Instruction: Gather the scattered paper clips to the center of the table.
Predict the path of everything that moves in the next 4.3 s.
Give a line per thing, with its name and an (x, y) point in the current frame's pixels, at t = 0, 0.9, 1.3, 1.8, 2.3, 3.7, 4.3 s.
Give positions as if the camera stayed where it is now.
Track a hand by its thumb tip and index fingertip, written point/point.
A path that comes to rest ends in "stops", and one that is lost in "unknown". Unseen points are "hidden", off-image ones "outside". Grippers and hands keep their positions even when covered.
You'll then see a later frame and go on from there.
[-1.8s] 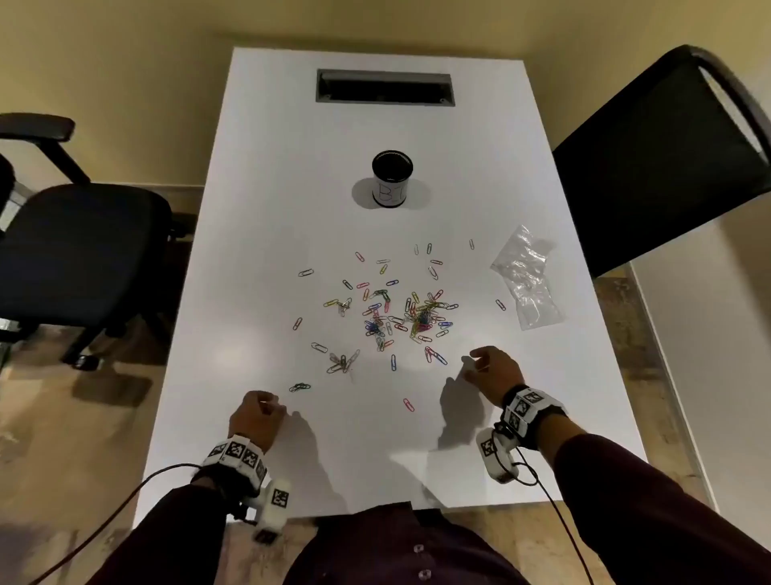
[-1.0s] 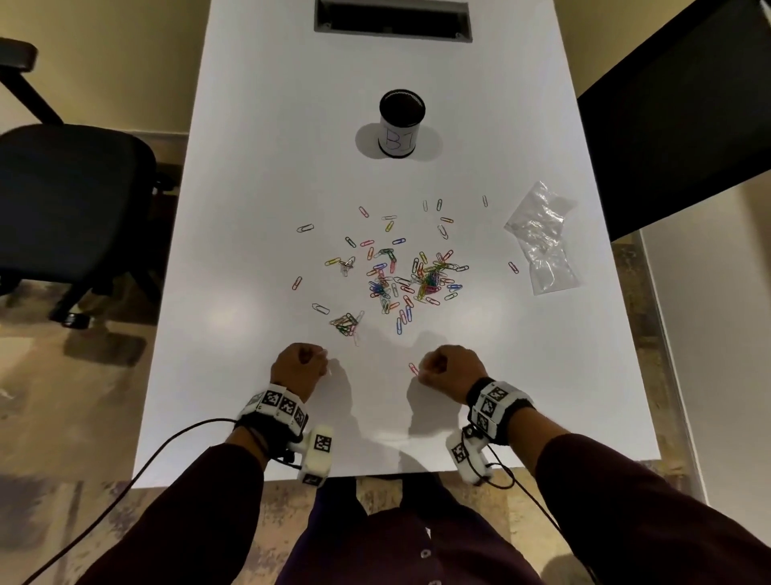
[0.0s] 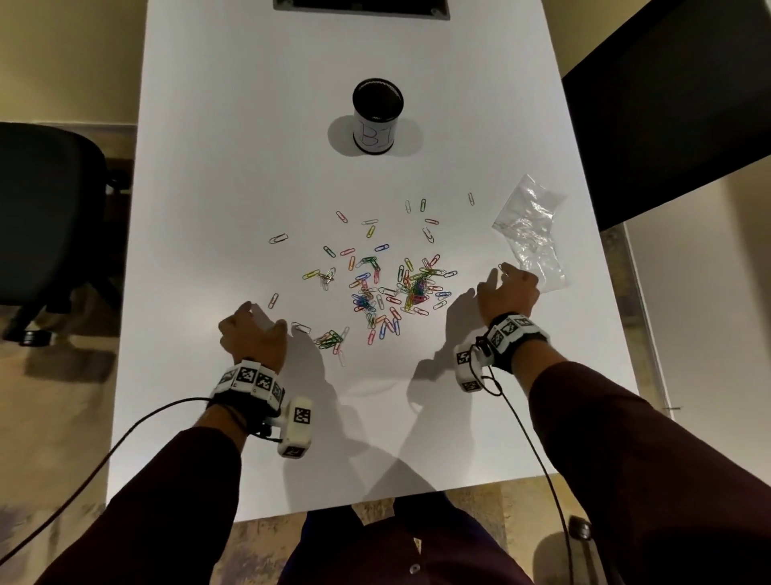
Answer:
colored paper clips: (378, 292) (380, 288) (379, 289) (373, 290) (366, 292) (371, 306) (362, 306)
left hand: (282, 325)/(253, 311) (289, 276)/(267, 261) (303, 252)/(268, 221) (345, 285)/(320, 246) (335, 323)/(309, 280) (357, 367)/(328, 318) (344, 349)/(337, 317)
right hand: (484, 280)/(498, 270) (429, 286)/(424, 265) (455, 220)/(468, 201) (381, 250)/(392, 219) (373, 251)/(375, 222) (390, 314)/(399, 272) (389, 326)/(387, 296)

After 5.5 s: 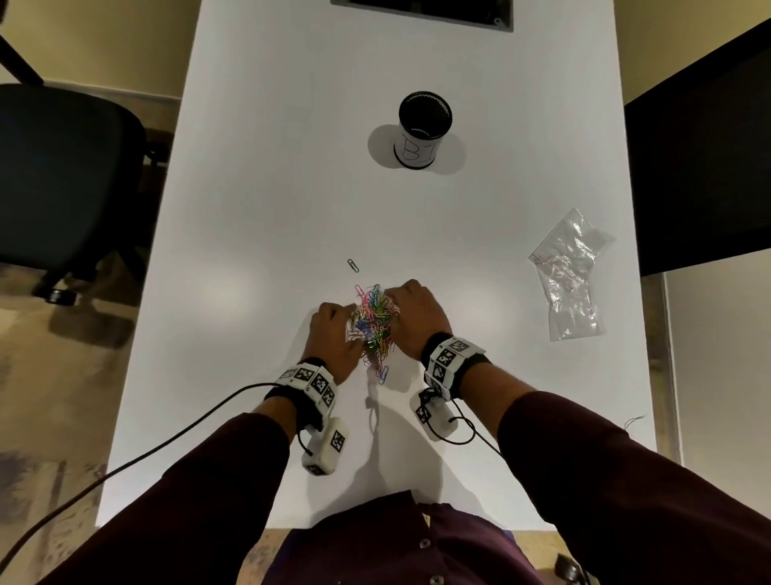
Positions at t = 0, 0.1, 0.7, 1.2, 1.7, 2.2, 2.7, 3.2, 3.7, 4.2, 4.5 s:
colored paper clips: (373, 323) (374, 323) (371, 341) (385, 342) (382, 343) (372, 339) (375, 342) (373, 338) (370, 334) (370, 336) (372, 341)
left hand: (356, 344)/(349, 309) (359, 343)/(345, 309) (358, 378)/(335, 321) (384, 386)/(364, 323) (385, 391)/(341, 334) (364, 387)/(329, 334) (367, 385)/(334, 330) (372, 371)/(353, 329) (367, 369)/(351, 328) (365, 360)/(353, 315) (352, 371)/(339, 321)
right hand: (400, 323)/(388, 295) (393, 299)/(381, 273) (391, 336)/(359, 308) (418, 346)/(403, 309) (402, 374)/(412, 333) (405, 335)/(393, 300) (387, 360)/(407, 314) (373, 373)/(393, 322) (380, 363)/(387, 325) (390, 328)/(363, 296) (404, 337)/(384, 309)

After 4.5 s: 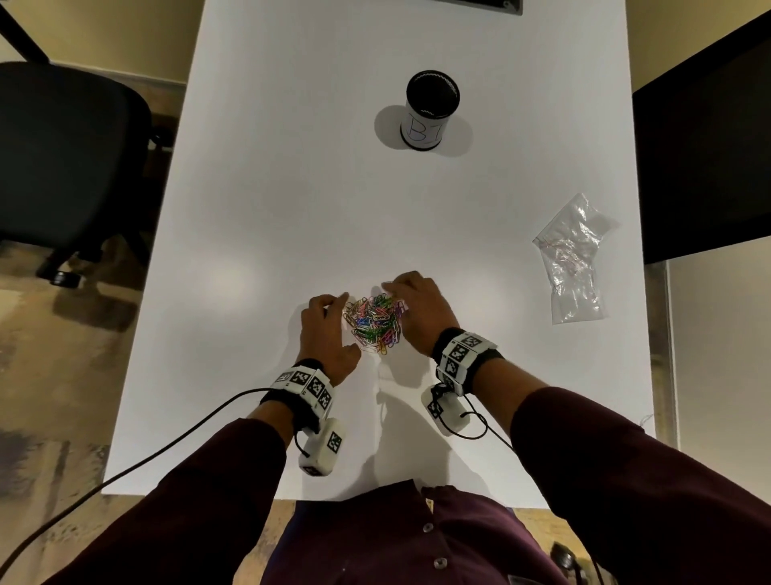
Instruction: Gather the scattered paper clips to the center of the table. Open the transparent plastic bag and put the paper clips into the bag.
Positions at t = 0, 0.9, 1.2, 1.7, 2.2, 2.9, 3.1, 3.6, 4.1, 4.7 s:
transparent plastic bag: (575, 230) (575, 230) (575, 230) (571, 227) (566, 230) (402, 301) (380, 318) (340, 318) (362, 323) (402, 307)
left hand: (355, 348)/(343, 299) (388, 339)/(376, 285) (383, 353)/(385, 299) (371, 340)/(363, 291) (367, 332)/(351, 289) (378, 312)/(371, 293) (373, 308)/(367, 303) (336, 313)/(333, 311) (331, 318)/(326, 314) (381, 327)/(385, 291)
right hand: (407, 316)/(388, 288) (419, 331)/(417, 303) (476, 318)/(472, 294) (569, 257)/(577, 243) (577, 250)/(570, 252) (433, 302)/(434, 304) (389, 312)/(385, 317) (343, 322)/(341, 322) (388, 320)/(391, 324) (430, 298)/(432, 298)

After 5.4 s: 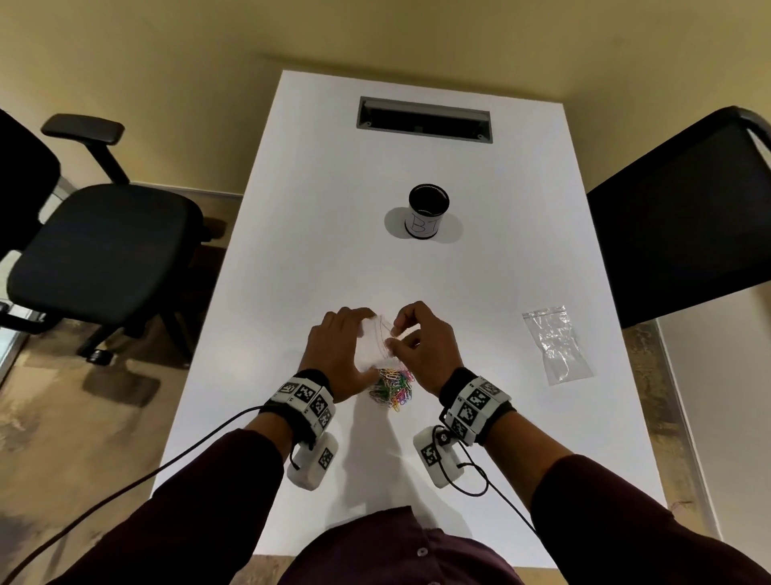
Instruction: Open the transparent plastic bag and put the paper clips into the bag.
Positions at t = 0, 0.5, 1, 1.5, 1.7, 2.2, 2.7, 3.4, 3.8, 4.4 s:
transparent plastic bag: (376, 343) (367, 348) (356, 357) (329, 372) (332, 372) (334, 370) (337, 371) (351, 365) (354, 371) (335, 374)
left hand: (378, 372)/(372, 319) (365, 381)/(363, 314) (371, 378)/(359, 336) (342, 391)/(333, 355) (345, 392)/(337, 354) (348, 390)/(339, 351) (352, 393)/(339, 349) (368, 388)/(353, 347) (358, 391)/(351, 352) (339, 395)/(335, 357)
right hand: (390, 343)/(399, 330) (366, 372)/(364, 321) (360, 347)/(359, 342) (395, 400)/(399, 361) (389, 406)/(385, 363) (395, 380)/(391, 372) (403, 363)/(405, 361) (361, 355)/(357, 354) (376, 360)/(370, 352) (401, 405)/(413, 368)

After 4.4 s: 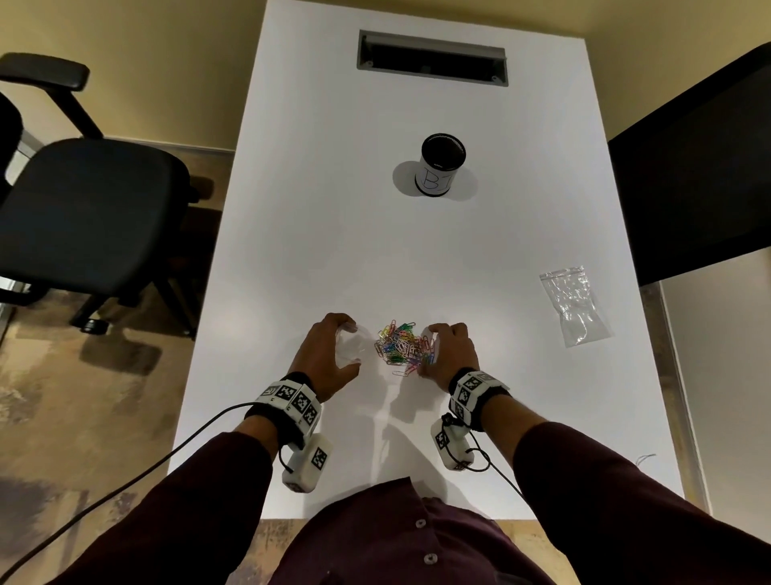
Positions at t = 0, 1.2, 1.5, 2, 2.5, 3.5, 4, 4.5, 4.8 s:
colored paper clips: (404, 346) (399, 343) (403, 342) (398, 359) (401, 365) (391, 338) (385, 341) (393, 343) (396, 344)
left hand: (357, 366)/(351, 327) (363, 365)/(352, 321) (367, 364)/(355, 322) (377, 362)/(367, 321) (376, 362)/(365, 323) (350, 367)/(339, 324) (355, 369)/(341, 323) (357, 371)/(343, 324) (364, 371)/(353, 329)
right hand: (418, 373)/(429, 334) (419, 337)/(416, 335) (423, 331)/(422, 327) (383, 337)/(379, 336) (380, 344)/(370, 333) (398, 361)/(405, 328) (397, 357)/(388, 336) (412, 338)/(408, 333) (411, 343)/(412, 338)

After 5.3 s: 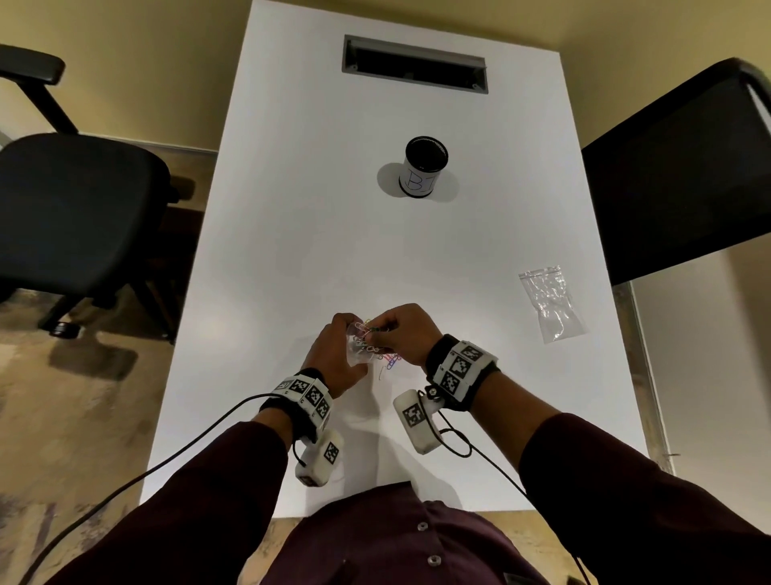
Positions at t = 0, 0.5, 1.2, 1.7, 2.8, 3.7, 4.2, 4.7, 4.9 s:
transparent plastic bag: (358, 344) (357, 347) (340, 351) (318, 361) (314, 354) (353, 341) (359, 349) (356, 353) (340, 355)
left hand: (367, 366)/(359, 326) (368, 367)/(360, 327) (347, 371)/(338, 333) (325, 380)/(312, 343) (319, 373)/(309, 335) (357, 361)/(349, 324) (377, 364)/(361, 327) (361, 368)/(350, 335) (344, 370)/(335, 338)
right hand: (368, 341)/(367, 336) (368, 341)/(359, 333) (395, 353)/(413, 327) (368, 358)/(388, 325) (379, 337)/(377, 331) (371, 333)/(374, 327) (370, 339)/(360, 335) (390, 340)/(395, 324) (383, 373)/(406, 332)

